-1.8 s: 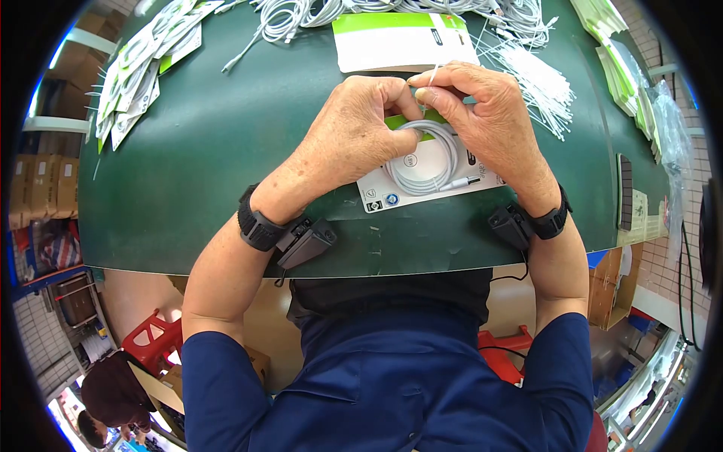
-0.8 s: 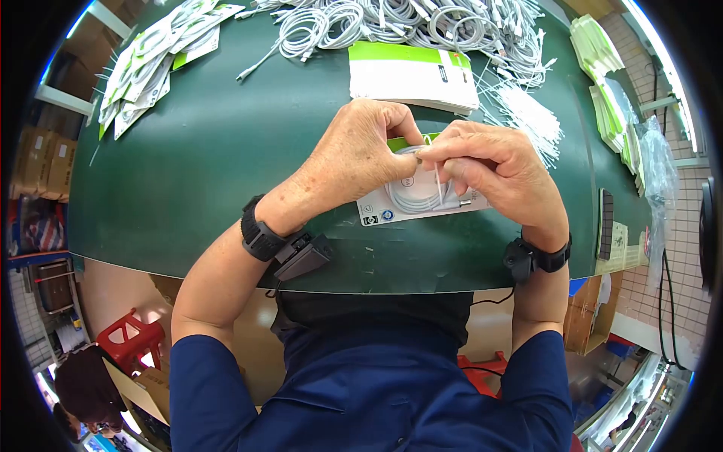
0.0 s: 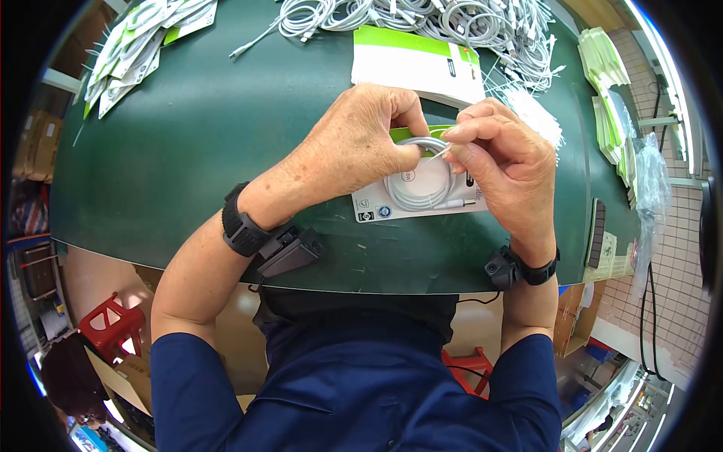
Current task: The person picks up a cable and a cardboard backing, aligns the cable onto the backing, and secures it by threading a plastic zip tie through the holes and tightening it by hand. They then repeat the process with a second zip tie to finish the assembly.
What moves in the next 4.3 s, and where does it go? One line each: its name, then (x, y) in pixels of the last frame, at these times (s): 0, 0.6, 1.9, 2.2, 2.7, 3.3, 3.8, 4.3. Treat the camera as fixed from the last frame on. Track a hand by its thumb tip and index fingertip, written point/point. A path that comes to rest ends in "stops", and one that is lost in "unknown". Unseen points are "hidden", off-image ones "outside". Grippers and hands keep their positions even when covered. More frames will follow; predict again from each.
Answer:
green and white cardboard backing: (427, 174) (428, 173) hidden (423, 164) (423, 164) (451, 169) (455, 163) (450, 184)
coiled white USB cable: (419, 174) (420, 173) hidden (414, 165) (412, 167) (427, 174) (426, 166) (428, 188)
white plastic zip tie: (442, 148) (440, 143) (436, 132) (432, 133) (423, 135) (426, 144) (419, 135) (432, 163)
right hand: (454, 148)/(448, 136) (447, 146)/(458, 138) (443, 153)/(451, 157) (438, 159)/(444, 158) (431, 163)/(427, 156) (477, 110)/(473, 94) (457, 169)/(440, 115) (452, 141)/(463, 135)

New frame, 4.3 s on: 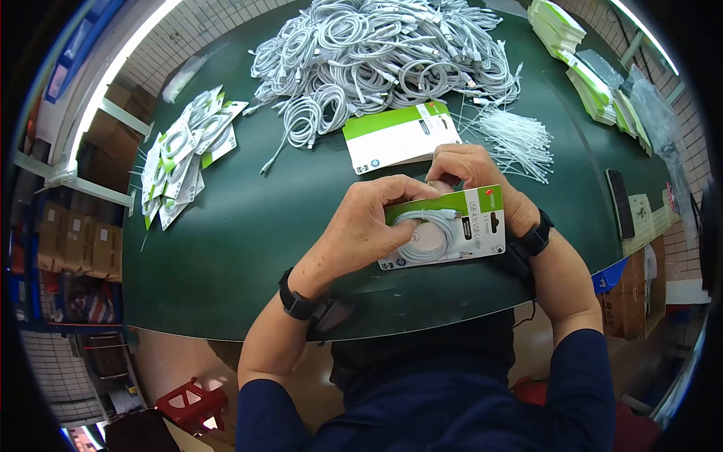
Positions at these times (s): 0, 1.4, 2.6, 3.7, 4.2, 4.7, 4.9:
green and white cardboard backing: (443, 226) (387, 156) (409, 171) (415, 156) (414, 192) (413, 187) (408, 185)
coiled white USB cable: (423, 236) (382, 176) (405, 186) (403, 170) (404, 197) (410, 187) (410, 182)
left hand: (412, 225)/(432, 201) (370, 165)/(349, 130) (396, 176)/(380, 142) (384, 180)/(384, 157) (379, 195)/(383, 159) (398, 175)/(348, 123) (399, 173)/(366, 139)
right hand: (438, 191)/(443, 183) (446, 160)/(430, 134) (430, 148)/(423, 135) (452, 133)/(440, 124) (452, 142)/(463, 88) (424, 177)/(419, 131) (421, 174)/(421, 131)

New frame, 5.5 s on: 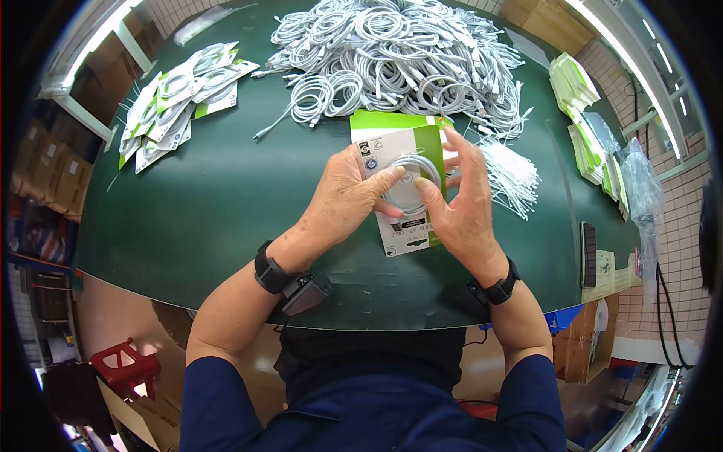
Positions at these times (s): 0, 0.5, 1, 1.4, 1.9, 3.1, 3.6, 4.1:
green and white cardboard backing: (403, 190) (411, 197) (404, 156) (395, 136) (369, 115) (395, 152) stops
coiled white USB cable: (409, 185) (416, 195) (408, 163) (396, 142) (380, 120) hidden hidden hidden
white plastic zip tie: hidden hidden hidden (457, 181) (447, 176) (499, 191) (474, 199) (464, 196)
left hand: (402, 167)/(401, 154) (416, 181)/(411, 161) (388, 151)/(389, 130) (371, 133)/(365, 106) (361, 125)/(349, 99) (401, 181)/(385, 162) (400, 184)/(393, 172) (398, 184)/(393, 173)
right hand: (422, 180)/(445, 133) (437, 181)/(433, 164) (480, 149)/(486, 133) (469, 191)/(471, 181) (458, 182)/(462, 178) (475, 186)/(485, 181) (456, 197)/(461, 188) (444, 198)/(451, 189)

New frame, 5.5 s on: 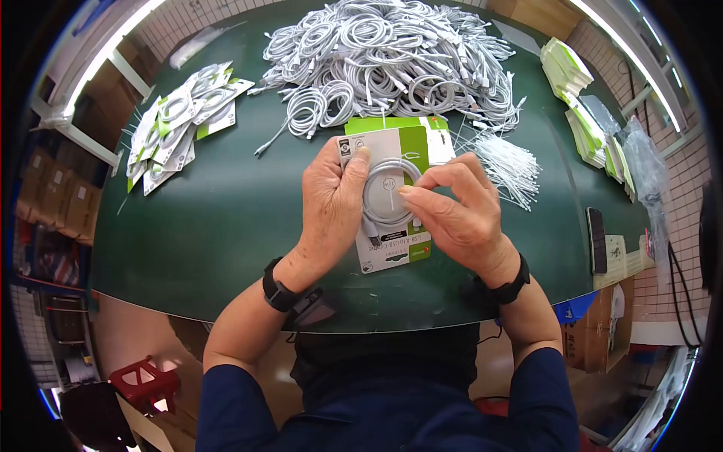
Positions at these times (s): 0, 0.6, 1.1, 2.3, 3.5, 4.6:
green and white cardboard backing: (387, 200) (407, 206) (406, 195) (404, 195) hidden (409, 201)
coiled white USB cable: (392, 192) (410, 202) (406, 195) (405, 193) hidden (410, 201)
white plastic zip tie: (392, 197) (422, 194) (419, 204) (420, 202) (419, 184) (419, 188)
left hand: (363, 150)/(375, 146) (412, 188)/(410, 163) (399, 177)/(403, 158) (397, 177)/(401, 157) unknown
right hand: (416, 202)/(411, 191) (421, 186)/(425, 181) (413, 204)/(424, 199) (413, 204)/(428, 200) (430, 199)/(423, 189) (427, 186)/(430, 180)

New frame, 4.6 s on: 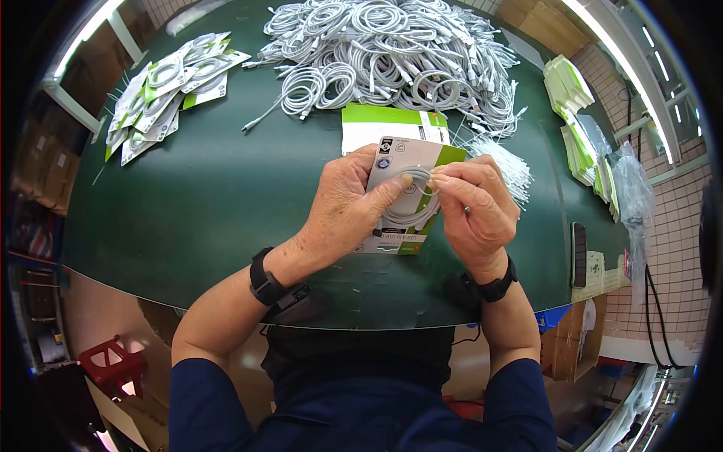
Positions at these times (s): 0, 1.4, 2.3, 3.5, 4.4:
green and white cardboard backing: (408, 197) (408, 199) (438, 226) (418, 222) (411, 173)
coiled white USB cable: (409, 197) (412, 201) (437, 232) (412, 231) (412, 161)
white plastic zip tie: (423, 184) (419, 185) (439, 226) (425, 210) (414, 132)
left hand: (409, 180)/(411, 159) (410, 185)/(412, 160) (428, 221)/(432, 193) (429, 217)/(425, 185) (386, 158)/(358, 105)
right hand: (429, 184)/(438, 178) (456, 172)/(468, 152) (434, 161)/(431, 164) (425, 164)/(435, 169) (432, 155)/(418, 156)

